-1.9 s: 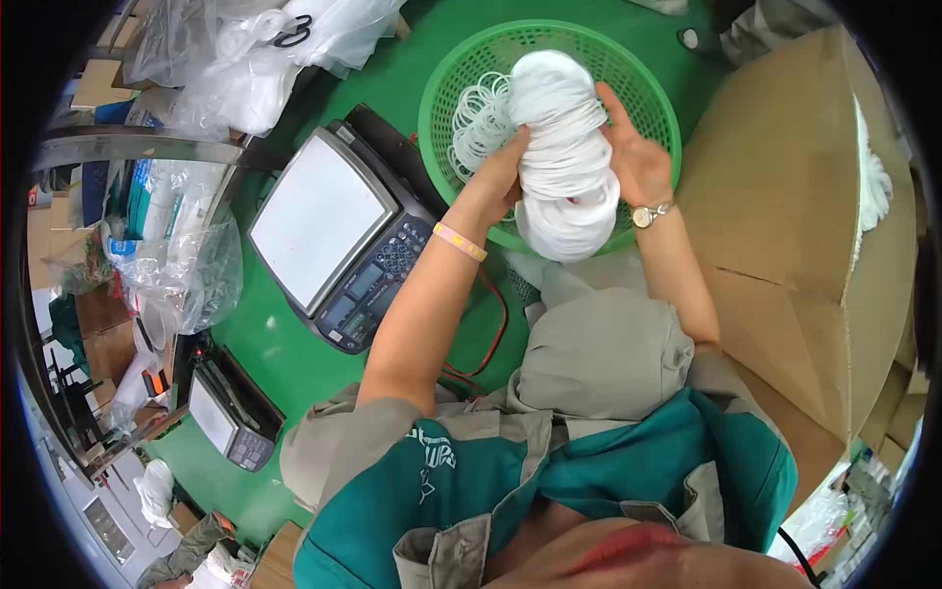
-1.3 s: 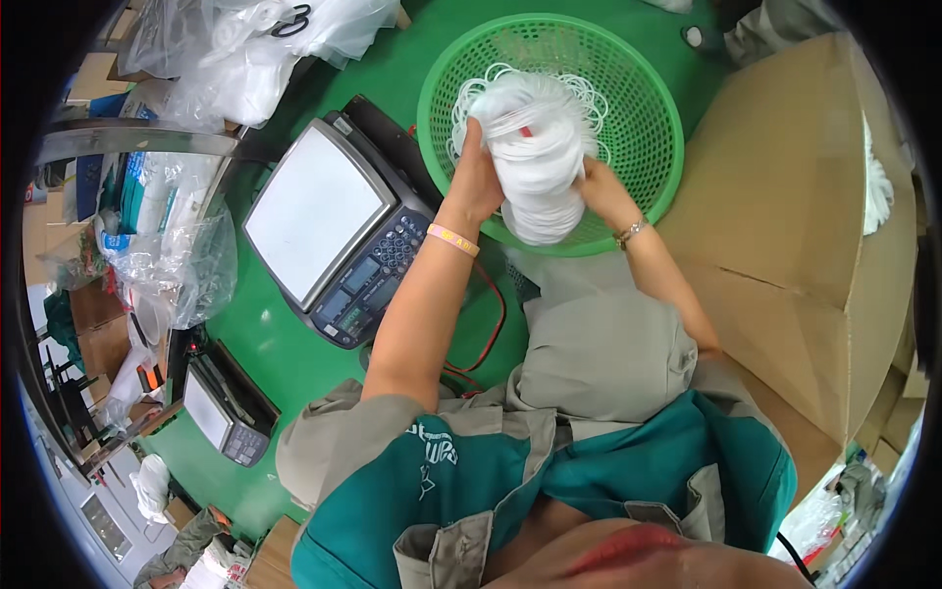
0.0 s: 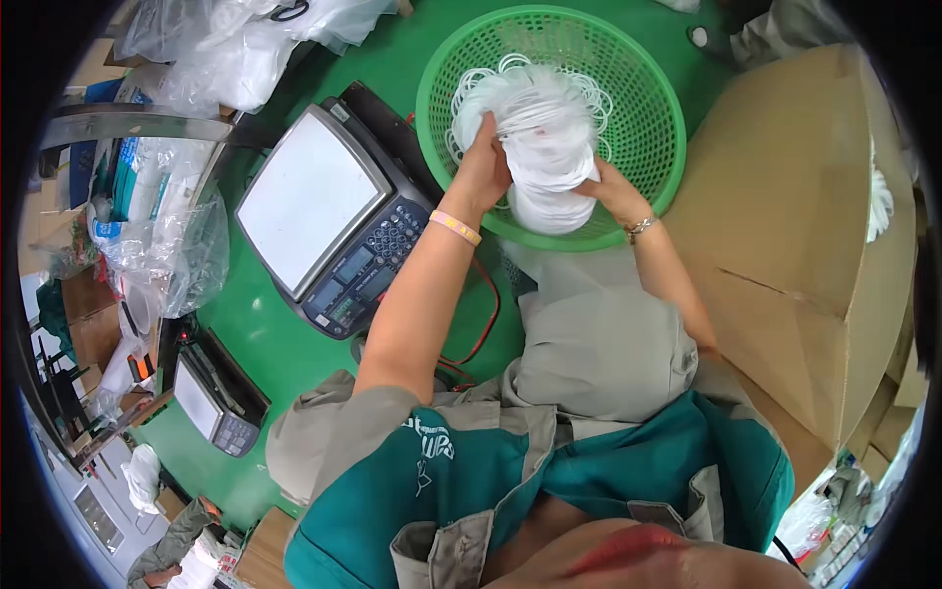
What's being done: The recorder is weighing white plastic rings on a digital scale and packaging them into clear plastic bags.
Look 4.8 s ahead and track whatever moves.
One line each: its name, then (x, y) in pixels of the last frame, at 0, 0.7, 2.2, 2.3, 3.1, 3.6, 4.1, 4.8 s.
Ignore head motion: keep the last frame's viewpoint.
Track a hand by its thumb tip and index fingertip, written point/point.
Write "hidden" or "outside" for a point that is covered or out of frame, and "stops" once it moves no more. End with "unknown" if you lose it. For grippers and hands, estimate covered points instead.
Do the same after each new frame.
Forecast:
large bundle of white plastic rings: (540, 144) (543, 144) (548, 147) (547, 149) (563, 129) (563, 126) (559, 141) (570, 146)
red plastic string: (531, 132) (530, 138) hidden hidden hidden hidden (569, 129) (589, 174)
left hand: (488, 107)/(529, 114) (562, 178)/(556, 150) (541, 133)/(553, 132) (525, 119)/(549, 131) (534, 122)/(546, 117) (574, 155)/(572, 130) (542, 115)/(542, 129) (553, 110)/(572, 134)
right hand: (567, 179)/(560, 150) (600, 141)/(581, 139) (614, 125)/(589, 116) (613, 131)/(591, 116) (617, 119)/(598, 111) (625, 114)/(608, 97) (629, 131)/(603, 100) (595, 133)/(609, 100)

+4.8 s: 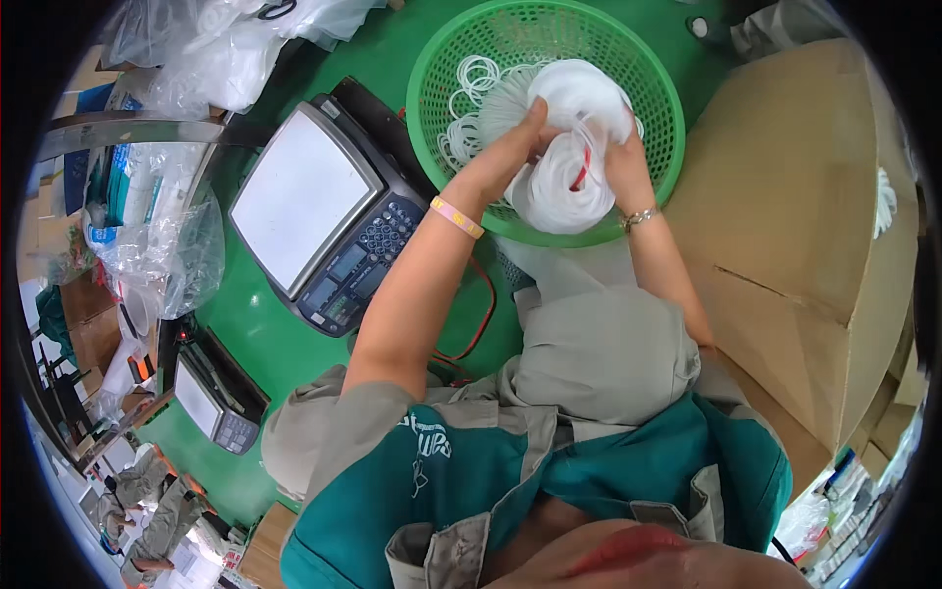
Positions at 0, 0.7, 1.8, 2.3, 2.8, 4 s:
red plastic string: (581, 169) hidden (568, 148) (557, 152) (546, 167) (566, 163)
left hand: (543, 105)/(564, 129) (514, 105)/(540, 111) (553, 168)/(545, 149) (544, 153)/(549, 156) (533, 154)/(543, 160) (561, 176)/(552, 166)
right hand: (588, 127)/(602, 93) (589, 134)/(581, 100) (587, 122)/(575, 121) (564, 161)/(561, 141) (562, 166)/(562, 161) (586, 140)/(581, 146)

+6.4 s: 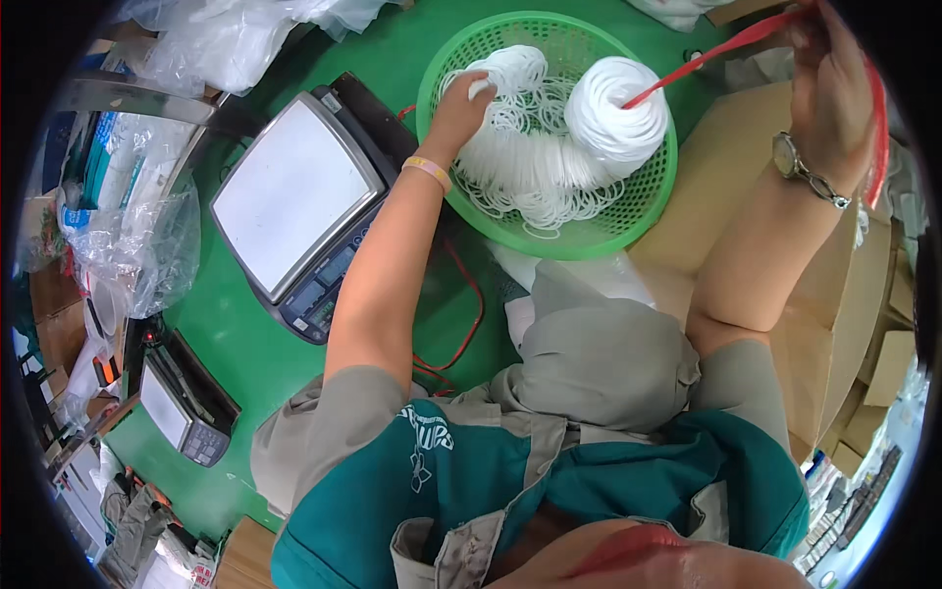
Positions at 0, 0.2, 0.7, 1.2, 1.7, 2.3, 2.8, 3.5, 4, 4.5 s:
red plastic string: (751, 35) (645, 11) (580, 30) (585, 48) (432, 277) (450, 297) (427, 494) stops
clear plastic bag: hidden hidden hidden hidden hidden hidden hidden (576, 302) (596, 279) (662, 301)
left hand: (498, 90)/(486, 75) (563, 80)/(560, 42) outside unknown

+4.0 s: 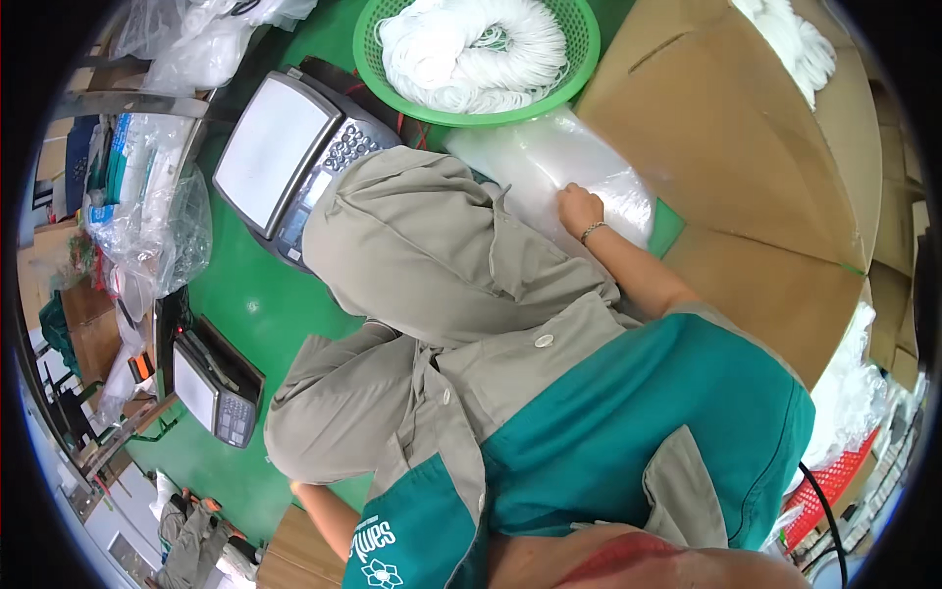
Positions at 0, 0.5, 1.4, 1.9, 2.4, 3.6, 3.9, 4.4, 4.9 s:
clear plastic bag: (574, 169) (616, 139) (355, 274) (323, 323) (343, 265) (339, 230) (338, 211) (337, 204) (320, 189)
handful of white plastic rings: hidden hidden hidden hidden hidden (437, 54) (471, 16) (438, 79) (458, 5)
left hand: (272, 422)/(268, 412) (191, 309)/(188, 282) (277, 417)/(280, 388) (280, 407)/(238, 353) (277, 333)/(277, 286) (267, 266)/(276, 232) (261, 263)/(257, 203) (264, 257)/(260, 195) (279, 242)/(243, 176)
right hand: (560, 206)/(565, 200) (644, 114)/(644, 131) (262, 220)/(267, 205) (438, 309)/(407, 305) (456, 60)/outside (451, 58)/(445, 31) (487, 24)/(480, 9) (451, 83)/(443, 49) (468, 11)/outside

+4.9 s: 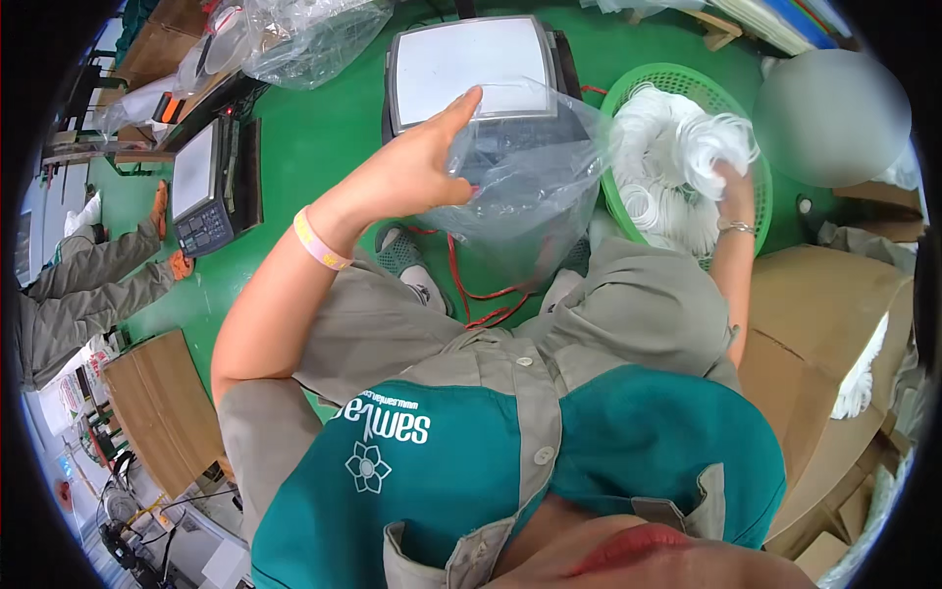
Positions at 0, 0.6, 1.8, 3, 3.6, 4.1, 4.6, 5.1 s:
clear plastic bag: (518, 177) (551, 171) (507, 167) (448, 30) (452, 26) (455, 24) (484, 10) (491, 9)
handful of white plastic rings: (714, 150) (526, 204) (493, 214) (443, 59) (450, 69) stops
handful of white plastic rings: hidden hidden (701, 119) (500, 41) stops
left hand: (452, 184)/(478, 90) (502, 218)/(520, 84) (422, 223)/(457, 124) (328, 28)/outside (261, 127)/(209, 94) (214, 255)/(202, 247) (215, 248)/(202, 239) (224, 246)/(209, 232)
right hand: (712, 159)/(721, 140) (528, 199)/(519, 155) (703, 129)/(692, 115) outside unknown

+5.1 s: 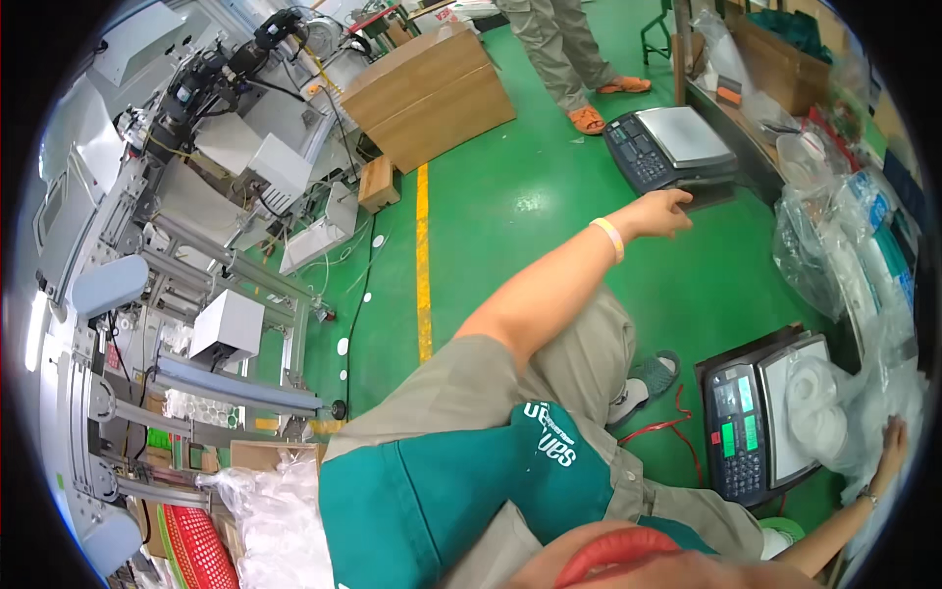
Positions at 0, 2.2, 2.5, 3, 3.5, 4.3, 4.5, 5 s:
clear plastic bag: (842, 405) (834, 434) (838, 413) (842, 427) (848, 416) (845, 432) (844, 430) (818, 415)
handful of white plastic rings: (814, 409) (814, 409) (824, 415) (828, 443) (836, 417) (842, 432) stops
handful of white plastic rings: (817, 424) hidden (808, 425) (817, 447) (828, 416) hidden hidden hidden
left hand: (689, 226)/(689, 198) (844, 399)/(846, 400) (867, 354)/(869, 354) (879, 337)/(881, 337) (866, 378)/(871, 372) (888, 359)/(895, 361) (894, 332)/(905, 333) (875, 375)/(883, 379)
right hand: (896, 428)/(896, 418) (789, 426)/(791, 423) (849, 413)/(851, 413) (875, 401)/(874, 405) (902, 399)/(893, 396) unknown

